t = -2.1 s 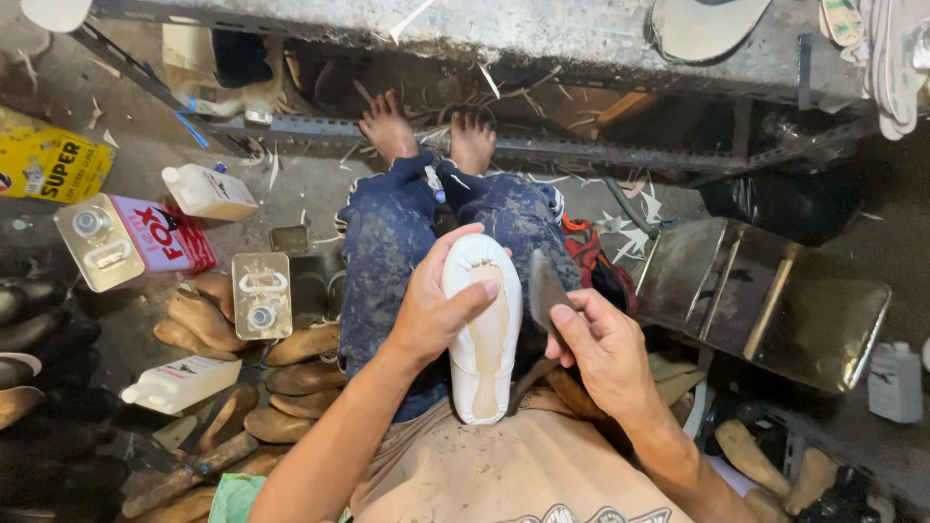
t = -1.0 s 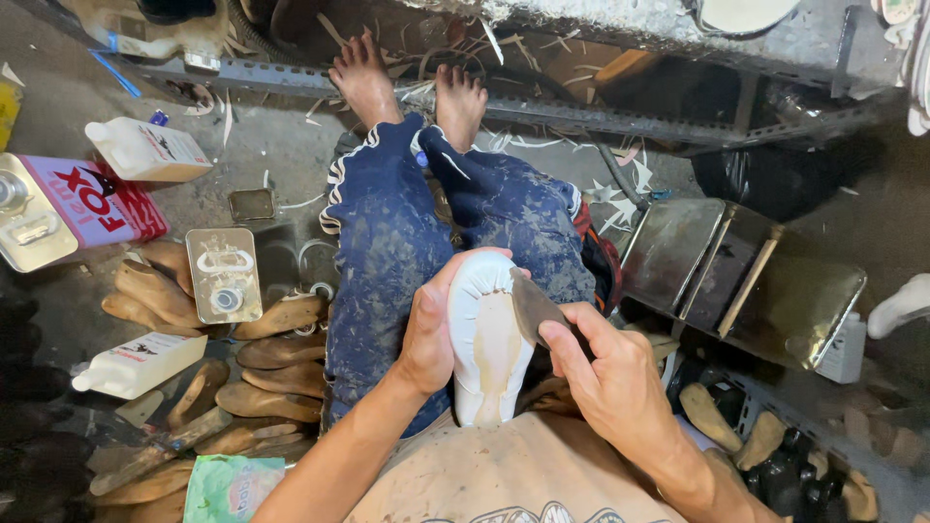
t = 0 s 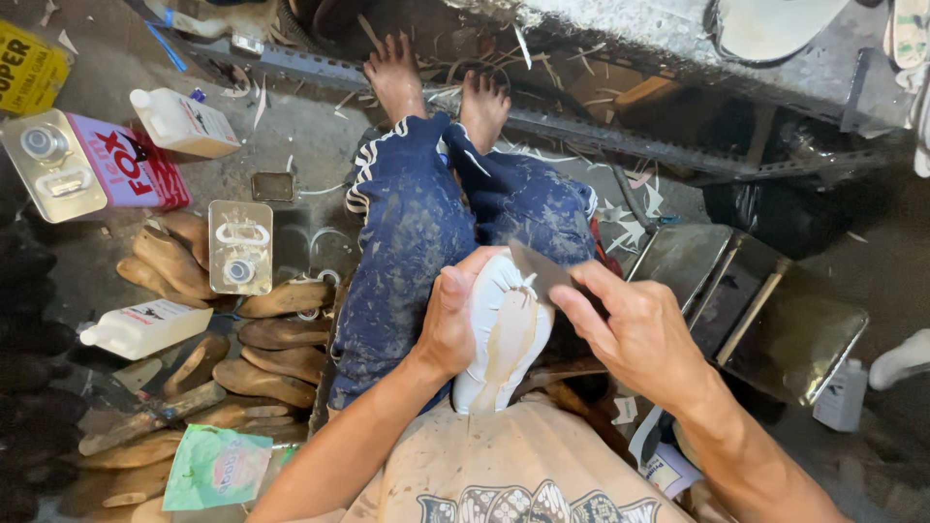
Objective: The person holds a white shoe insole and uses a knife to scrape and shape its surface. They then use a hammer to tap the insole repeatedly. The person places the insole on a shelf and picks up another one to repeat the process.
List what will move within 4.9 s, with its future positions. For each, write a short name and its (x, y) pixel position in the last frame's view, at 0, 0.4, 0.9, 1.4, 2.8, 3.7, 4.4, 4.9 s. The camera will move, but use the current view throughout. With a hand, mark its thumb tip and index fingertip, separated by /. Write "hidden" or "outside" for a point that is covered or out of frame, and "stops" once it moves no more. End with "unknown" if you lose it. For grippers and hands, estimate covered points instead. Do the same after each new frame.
white slip-on shoe on a wooden last: (501, 334) (493, 329) (493, 335) (493, 338) (493, 338) (478, 331) (484, 329) (472, 329)
flat steel knife: (555, 279) (553, 292) (555, 294) (549, 287) (569, 300) (516, 265) (509, 274) (572, 218)
left hand: (449, 278)/(532, 268) (441, 273)/(533, 268) (444, 280)/(529, 274) (433, 292)/(530, 274) (418, 288)/(520, 271) (474, 284)/(466, 281) (478, 287)/(467, 286) (430, 318)/(423, 271)
right hand: (563, 299)/(572, 304) (571, 305)/(580, 303) (576, 306)/(586, 299) (575, 300)/(589, 287) (593, 312)/(609, 296) (542, 267)/(556, 266) (533, 282)/(560, 273) (599, 226)/(613, 240)

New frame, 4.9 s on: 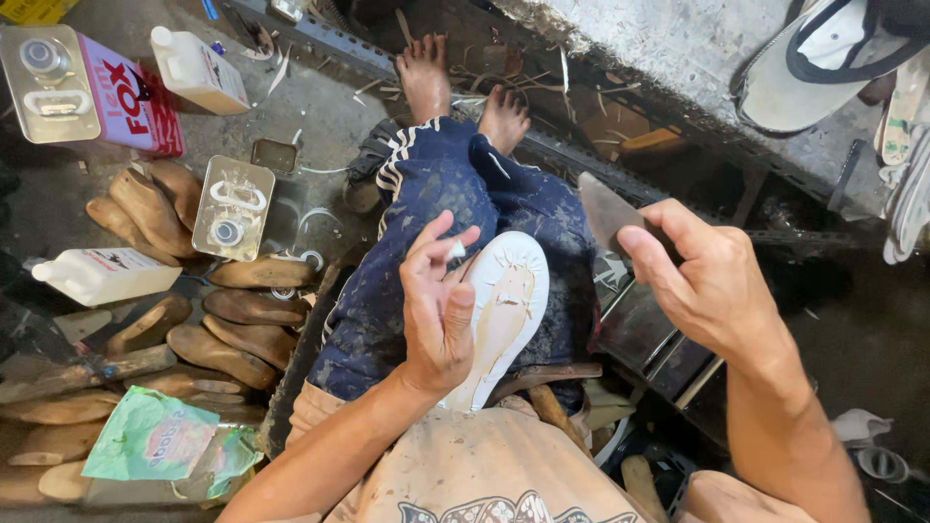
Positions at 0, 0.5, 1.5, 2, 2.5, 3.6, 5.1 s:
white slip-on shoe on a wooden last: (497, 320) (475, 339) (477, 330) (456, 277) (460, 312) (467, 319) (472, 302)
flat steel knife: (622, 225) (671, 270) (677, 35) (682, 25) stops
cobbler's hammer with wooden handle: (543, 389) (543, 389) (543, 389) (543, 389) (663, 420) (693, 371) (697, 332)
left hand: (461, 301)/(454, 256) (459, 355)/(422, 278) (475, 412)/(464, 327) (500, 316)/(456, 216) (513, 344)/(506, 264) (521, 335)/(511, 277) (524, 340)/(510, 258)
right hand: (630, 243)/(640, 258) (674, 286)/(665, 277) (666, 79)/(687, 25) (651, 335)/(627, 354) (626, 427)/(645, 400) (631, 351)/(626, 333) (659, 345)/(634, 360)

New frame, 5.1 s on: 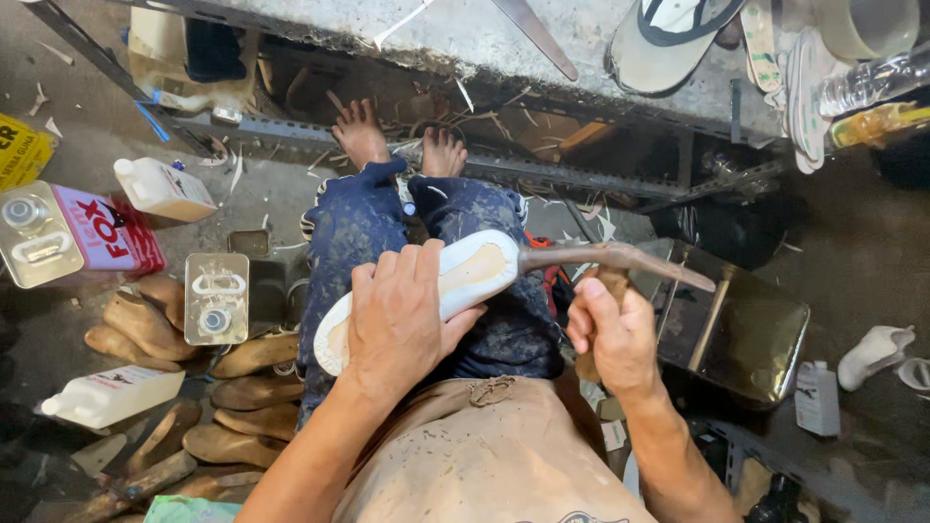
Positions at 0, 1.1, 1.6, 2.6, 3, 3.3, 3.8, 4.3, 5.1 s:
white slip-on shoe on a wooden last: (418, 301) (419, 286) (444, 322) (450, 322) (450, 313) (454, 317) (455, 320) (443, 317) (428, 313)
cobbler's hammer with wooden handle: (613, 267) (576, 324) (618, 285) (569, 296) (568, 305) (577, 268) (631, 233) (596, 282) (596, 293)
left hand: (477, 323)/(439, 252) (474, 315)/(437, 249) (415, 296)/(371, 207) (480, 295)/(464, 245) (482, 285)/(463, 233) (482, 291)/(463, 237) (481, 298)/(462, 244) (472, 301)/(455, 236) (513, 316)/(496, 293)
right hand: (592, 290)/(577, 311) (552, 317)/(555, 316) (597, 301)/(596, 296) (526, 294)/(535, 310) (525, 301)/(535, 310) (540, 278)/(541, 300) (507, 292)/(512, 303) (561, 298)/(550, 323) (570, 321)/(560, 292)

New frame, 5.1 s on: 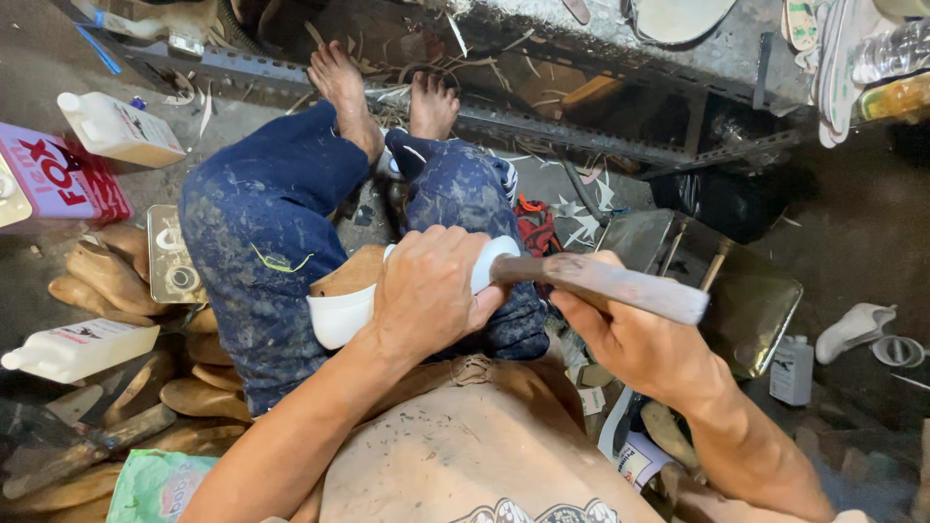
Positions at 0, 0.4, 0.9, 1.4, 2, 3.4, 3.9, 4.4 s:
white slip-on shoe on a wooden last: (407, 291) (411, 286) (433, 284) (429, 283) (433, 286) (392, 320) (388, 323) (297, 436)
cobbler's hammer with wooden handle: (593, 282) (642, 233) (641, 251) (628, 248) (617, 243) (531, 332) (551, 324) (539, 337)
left hand: (501, 297)/(483, 271) (515, 281)/(490, 259) (516, 308)/(502, 268) (514, 297)/(497, 273) (506, 300)/(497, 276) (436, 373)/(439, 318) (414, 381)/(426, 324) outside/(296, 467)
right hand: (562, 311)/(553, 276) (602, 256)/(600, 284) (607, 278)/(610, 313) (597, 286)/(590, 253) (594, 270)/(579, 290) (504, 361)/(497, 330) (525, 354)/(517, 345) (528, 350)/(547, 392)

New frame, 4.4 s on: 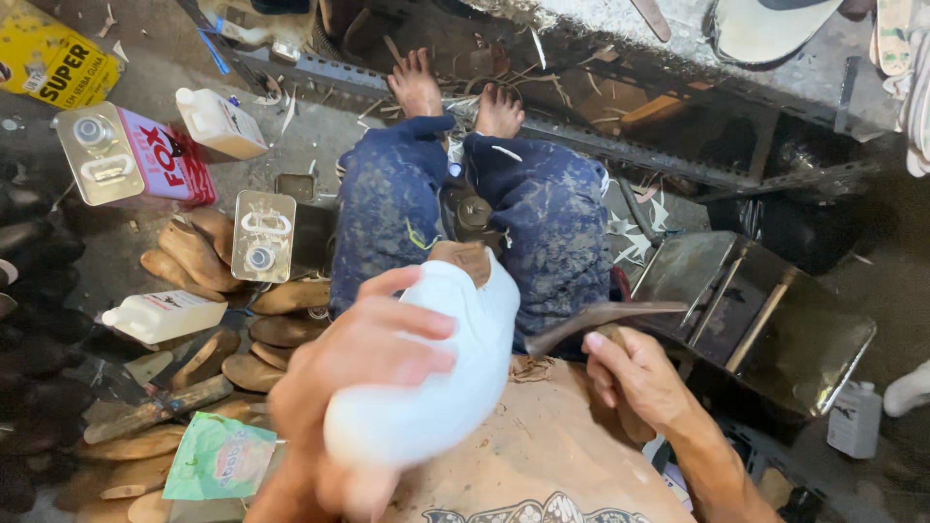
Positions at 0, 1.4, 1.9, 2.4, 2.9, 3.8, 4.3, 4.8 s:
white slip-on shoe on a wooden last: (429, 356) (453, 259) (446, 258) (453, 259) (448, 258) (606, 306) outside outside
cobbler's hammer with wooden handle: (607, 327) (557, 330) stops
left hand: (358, 499)/(416, 390) (398, 229)/(462, 198) (402, 225)/(457, 213) (404, 232)/(451, 213) (414, 233)/(467, 227) (528, 311)/(530, 304) (456, 246)/(448, 213) (465, 248)/(465, 223)
right hand: (589, 344)/(605, 388) (473, 342)/(477, 278) (590, 280)/(578, 267) (600, 276)/(585, 277) (588, 280)/(574, 278) (688, 373)/(623, 295) outside outside

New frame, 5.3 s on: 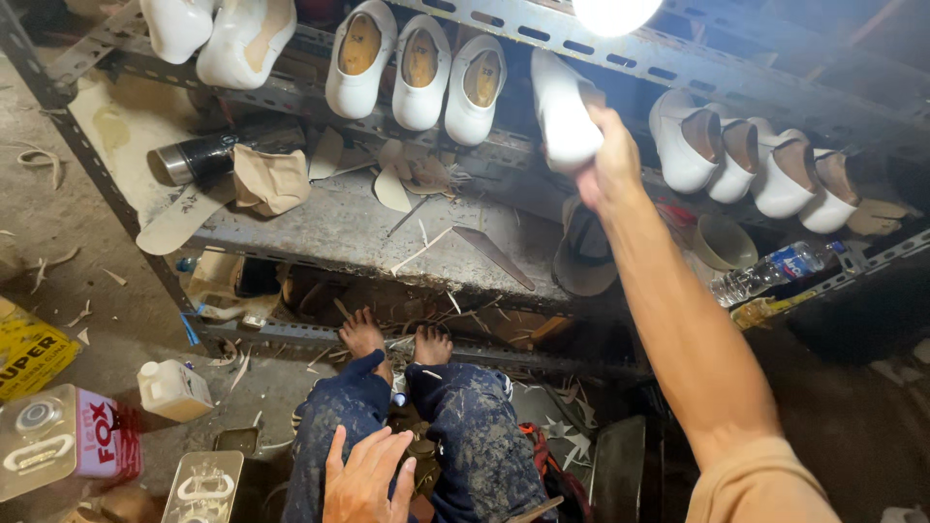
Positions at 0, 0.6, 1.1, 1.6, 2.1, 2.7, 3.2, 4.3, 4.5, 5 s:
white slip-on shoe on a wooden last: (565, 110) (461, 447) (428, 492) (440, 505) (436, 494) stops
flat steel knife: (493, 256) (493, 256) (493, 256) (486, 254) (528, 356) (477, 457) (473, 443) (485, 424) (563, 382) (576, 413)
left hand: (412, 467)/(413, 443) (443, 450)/(431, 390) (420, 486)/(413, 423) (449, 472)/(435, 441) (449, 453)/(447, 409) (391, 421)/(452, 409) (391, 421)/(450, 413) (400, 431)/(436, 396) (405, 309)/(402, 290) (391, 228)/(392, 225)
right hand: (591, 123)/(567, 115) (510, 464)/(465, 468) (524, 334)/(518, 330) (491, 267)/(500, 260) (536, 357)/(526, 368) (485, 481)/(484, 492) (478, 472)/(483, 475) (502, 448)/(502, 448) (572, 399)/(565, 405) (584, 428)/(581, 431)

